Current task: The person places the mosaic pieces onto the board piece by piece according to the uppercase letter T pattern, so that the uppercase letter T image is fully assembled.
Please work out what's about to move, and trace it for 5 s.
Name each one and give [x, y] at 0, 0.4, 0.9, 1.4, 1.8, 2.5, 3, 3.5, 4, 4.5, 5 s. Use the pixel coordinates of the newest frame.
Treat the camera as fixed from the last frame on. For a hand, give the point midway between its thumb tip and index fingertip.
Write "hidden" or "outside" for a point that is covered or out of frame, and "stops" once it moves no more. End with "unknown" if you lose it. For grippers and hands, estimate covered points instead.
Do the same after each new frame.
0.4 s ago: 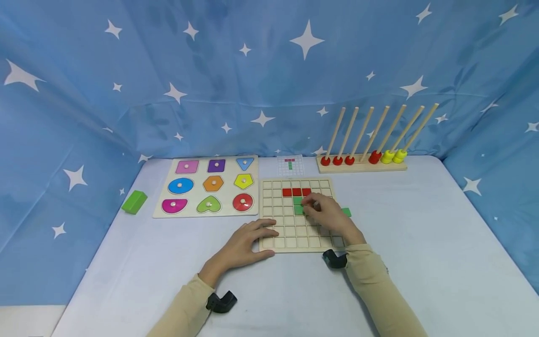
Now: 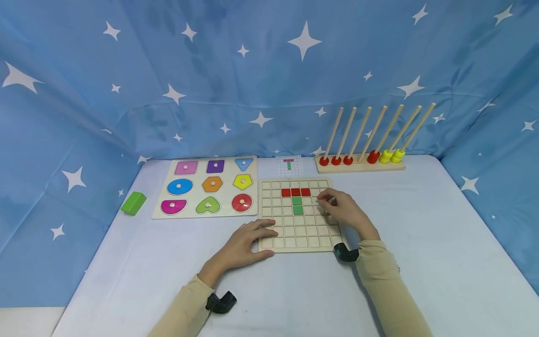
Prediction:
green square mosaic tile: hidden hidden hidden [346, 204] [343, 201] [328, 202] [324, 204] [317, 207] [311, 210] [305, 214] [301, 217]
right hand: [323, 201] [330, 200] [344, 209] [349, 204] [350, 199] [337, 199] [331, 200] [324, 202] [318, 206] [312, 210] [307, 214]

